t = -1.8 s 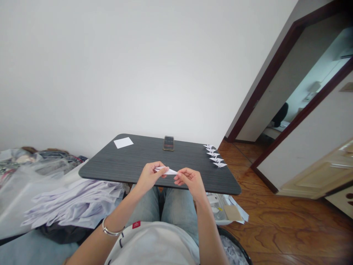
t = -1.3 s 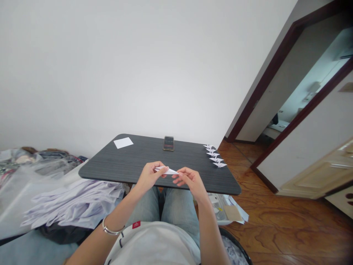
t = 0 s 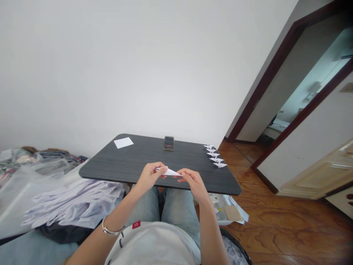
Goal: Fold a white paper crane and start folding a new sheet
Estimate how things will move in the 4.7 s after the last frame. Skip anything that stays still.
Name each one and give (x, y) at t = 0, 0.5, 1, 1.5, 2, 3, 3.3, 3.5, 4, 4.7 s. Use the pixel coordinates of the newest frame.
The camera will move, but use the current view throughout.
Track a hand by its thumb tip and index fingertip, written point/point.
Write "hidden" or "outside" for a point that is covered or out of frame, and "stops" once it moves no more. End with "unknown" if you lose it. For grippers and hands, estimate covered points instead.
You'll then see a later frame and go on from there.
left hand: (168, 168)/(168, 174) (170, 171)/(171, 178) (171, 171)/(170, 177) (167, 167)/(166, 174) (167, 166)/(166, 173) (172, 171)/(171, 175) (173, 174)/(172, 177) (172, 175)/(173, 178) (169, 177)/(174, 177) (172, 176)/(171, 180)
right hand: (182, 172)/(175, 175) (174, 173)/(173, 175) (175, 174)/(172, 175) (179, 172)/(177, 173) (179, 173)/(178, 172) (176, 171)/(176, 174) (175, 173)/(175, 175) (175, 173)/(175, 176) stops

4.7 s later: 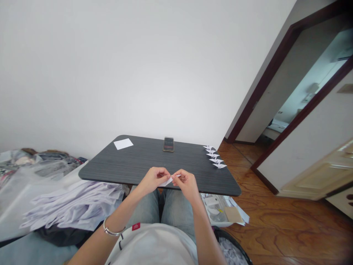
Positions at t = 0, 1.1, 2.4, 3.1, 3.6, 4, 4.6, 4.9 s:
partly folded white paper crane: (170, 180) (170, 175) (174, 171) (171, 174) stops
left hand: (172, 177)/(171, 182) (168, 174)/(167, 179) (173, 173)/(171, 179) (172, 175)/(171, 173) (172, 176)/(172, 176) (170, 174)/(172, 175) (171, 174)/(169, 170) (171, 174)/(170, 171)
right hand: (172, 176)/(173, 178) (180, 171)/(175, 173) (177, 172)/(177, 170) (171, 176)/(173, 174) (173, 174)/(174, 175) (174, 172)/(172, 175) (171, 175)/(170, 178) (172, 176)/(171, 179)

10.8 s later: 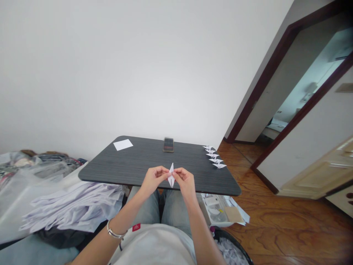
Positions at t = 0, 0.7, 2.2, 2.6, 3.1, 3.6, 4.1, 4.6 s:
left hand: (171, 174)/(171, 175) (171, 175)/(170, 175) (171, 172)/(170, 168) (170, 169)/(167, 166) (167, 167)/(169, 169) (170, 170)/(168, 173) (172, 174)/(169, 178) (171, 171)/(170, 175)
right hand: (172, 173)/(172, 172) (172, 174)/(172, 175) (169, 176)/(168, 180) (169, 176)/(172, 175) (170, 175)/(170, 177) (171, 174)/(171, 174) stops

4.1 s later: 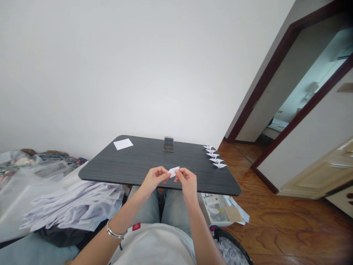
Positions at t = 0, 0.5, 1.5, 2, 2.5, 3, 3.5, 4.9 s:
partly folded white paper crane: (173, 172) (173, 169) (172, 169) (171, 168) (171, 169) (172, 171) (173, 174) (173, 179)
left hand: (172, 174)/(169, 177) (171, 170)/(170, 175) (172, 173)/(171, 175) (170, 172)/(170, 174) (170, 173)/(171, 175) (170, 174)/(171, 175) (170, 178)/(170, 176) (172, 183)/(169, 182)
right hand: (176, 171)/(175, 172) (174, 172)/(173, 172) (174, 171)/(175, 170) (173, 173)/(172, 171) (173, 174)/(171, 171) (174, 175)/(172, 172) (176, 178)/(174, 178) (174, 182)/(175, 184)

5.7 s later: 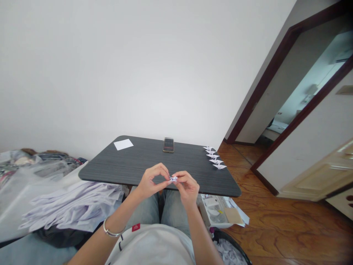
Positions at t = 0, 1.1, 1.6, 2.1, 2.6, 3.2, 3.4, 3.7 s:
partly folded white paper crane: (173, 179) (172, 170) (172, 169) (172, 172) (173, 174) (172, 175) stops
left hand: (170, 182)/(168, 182) (173, 174)/(169, 171) (173, 173)/(171, 173) (174, 174)/(173, 177) (175, 177)/(173, 180) (176, 180)/(174, 181) (175, 180)/(172, 182) (175, 182)/(171, 185)
right hand: (174, 180)/(174, 184) (174, 175)/(176, 173) (174, 174)/(177, 173) (176, 173)/(176, 171) (175, 174)/(173, 173) (176, 175)/(175, 177) stops

